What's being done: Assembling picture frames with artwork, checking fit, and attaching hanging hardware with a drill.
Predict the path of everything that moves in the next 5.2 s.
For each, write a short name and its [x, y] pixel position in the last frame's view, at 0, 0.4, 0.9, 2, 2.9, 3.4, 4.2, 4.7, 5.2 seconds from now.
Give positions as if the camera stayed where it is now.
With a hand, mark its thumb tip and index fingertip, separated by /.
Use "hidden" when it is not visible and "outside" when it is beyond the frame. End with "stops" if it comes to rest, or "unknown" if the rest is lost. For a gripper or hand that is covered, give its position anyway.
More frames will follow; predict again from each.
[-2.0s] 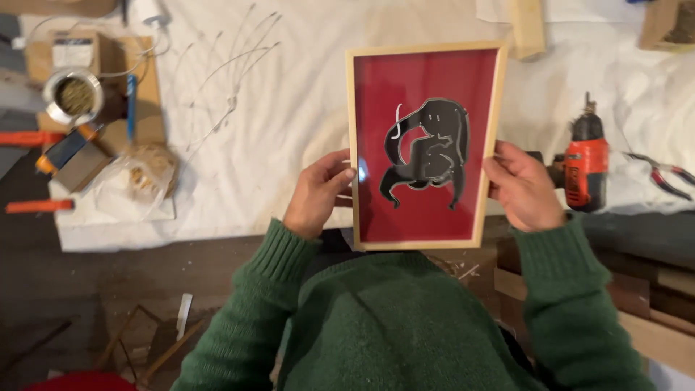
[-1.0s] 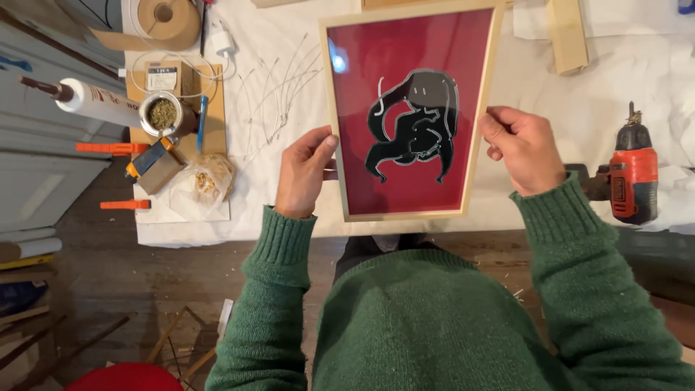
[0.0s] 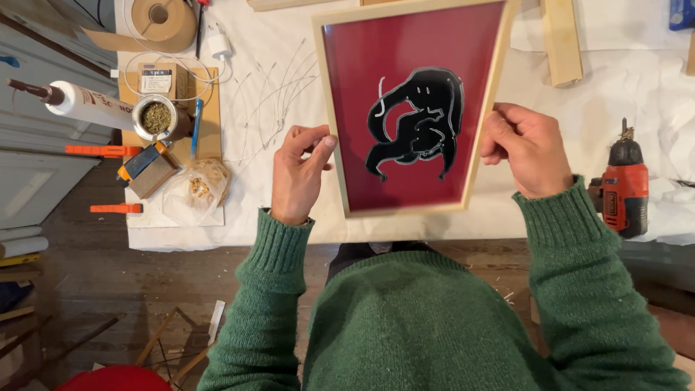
wooden picture frame with red artwork: [410, 114] [410, 147] [402, 146] [403, 162] [369, 155] stops
thin metal hanging wire: hidden hidden hidden hidden [335, 199] [424, 182] [443, 180] [377, 212] [352, 214]
left hand: [331, 139]/[336, 132] [344, 178]/[345, 149] [350, 165]/[348, 156] [254, 150]/[251, 159] [335, 207]/[331, 206] [311, 176]/[310, 162] [359, 199]/[362, 190] [338, 200]/[342, 199] [303, 201]/[305, 198]
right hand: [494, 115]/[480, 121] [469, 164]/[472, 152] [445, 165]/[451, 142] [452, 170]/[456, 161] [411, 178]/[408, 168] [409, 178]/[401, 180] [460, 165]/[435, 170] [432, 204]/[417, 206] [482, 252]/[482, 253]

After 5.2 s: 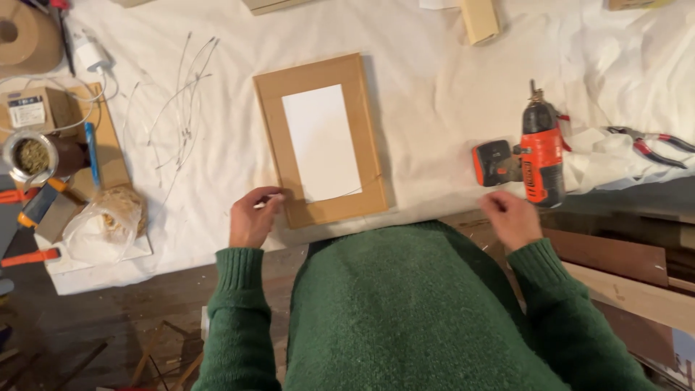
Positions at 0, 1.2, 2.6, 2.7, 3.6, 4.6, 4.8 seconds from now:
orange and black cordless drill: [538, 155] [532, 165] [496, 204] [495, 205] [486, 200] [502, 198] [502, 199]
thin metal hanging wire: [335, 198] [416, 169] [416, 169] [416, 169] [416, 169] [370, 193] [373, 199]
left hand: [279, 196]/[281, 192] [433, 187]/[440, 181] [395, 176]/[403, 175] [392, 174]/[398, 174] [395, 173]/[403, 174] [420, 174]/[411, 170] [419, 168]/[414, 168]
right hand: [478, 207]/[477, 208] [494, 217]/[477, 195] [472, 235]/[466, 208] [469, 233]/[467, 207] [458, 225]/[458, 202] [482, 229]/[484, 208] [483, 234]/[486, 213]

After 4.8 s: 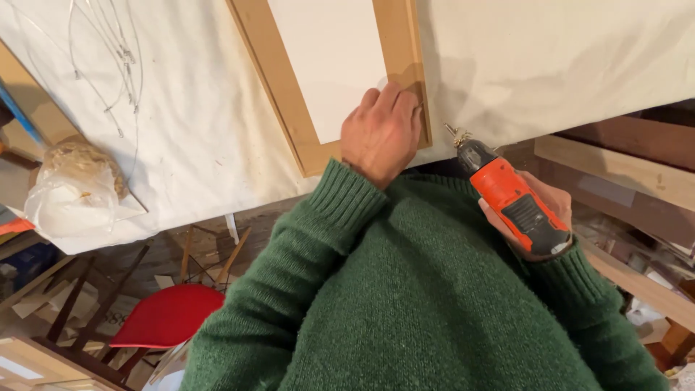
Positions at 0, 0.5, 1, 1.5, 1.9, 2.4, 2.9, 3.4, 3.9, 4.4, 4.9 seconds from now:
orange and black cordless drill: [510, 198] [507, 194] [511, 229] [528, 245] [530, 247] [514, 233] [484, 219] [477, 204] [473, 202] [469, 200] [465, 207]
thin metal hanging wire: [347, 151] [353, 180] [328, 185] [323, 185] [326, 186] [324, 183] [329, 187] [329, 206] [329, 206] [328, 205] hidden
left hand: [414, 110]/[407, 110] [382, 169]/[375, 166] [402, 145]/[400, 149] [400, 147]/[396, 145] [405, 148]/[399, 146] [403, 148]/[395, 145] [403, 147]/[399, 138] [395, 153]/[403, 133] stops
right hand: [486, 203]/[496, 177] [486, 201]/[496, 180] [488, 207]/[496, 178] [489, 194]/[493, 175] [484, 193]/[488, 174] [494, 224]/[499, 192] [480, 226]/[484, 193] [457, 217]/[468, 186] [454, 215]/[465, 185] [455, 218]/[463, 184] [469, 228]/[469, 190]

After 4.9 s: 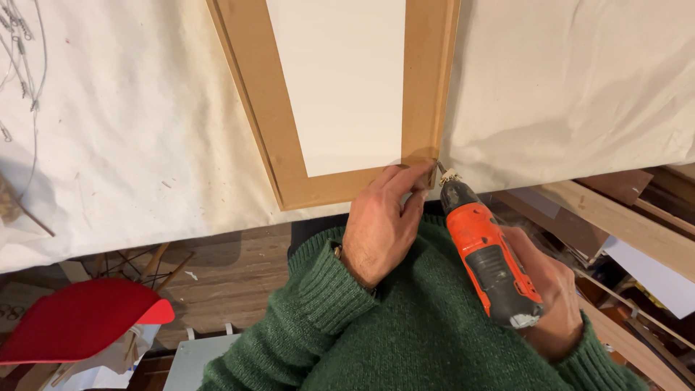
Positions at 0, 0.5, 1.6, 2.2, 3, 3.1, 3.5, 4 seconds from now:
orange and black cordless drill: [484, 248] [472, 263] [474, 271] [478, 263] [486, 260] [487, 260] [487, 259] [493, 249]
thin metal hanging wire: hidden hidden [419, 183] [403, 182] [372, 184] [372, 184] stops
left hand: [420, 194]/[429, 165] [423, 196]/[428, 170] [419, 204]/[424, 180] [417, 210]/[413, 205] [393, 207]/[401, 189] [393, 207]/[401, 190] [397, 207]/[404, 189] [402, 203]/[409, 190]
right hand: [487, 271]/[490, 230] [478, 282]/[481, 244] [476, 288]/[481, 258] [480, 284]/[480, 251] [488, 278]/[489, 246] [488, 279]/[489, 248] [492, 278]/[490, 243] [500, 280]/[500, 243]

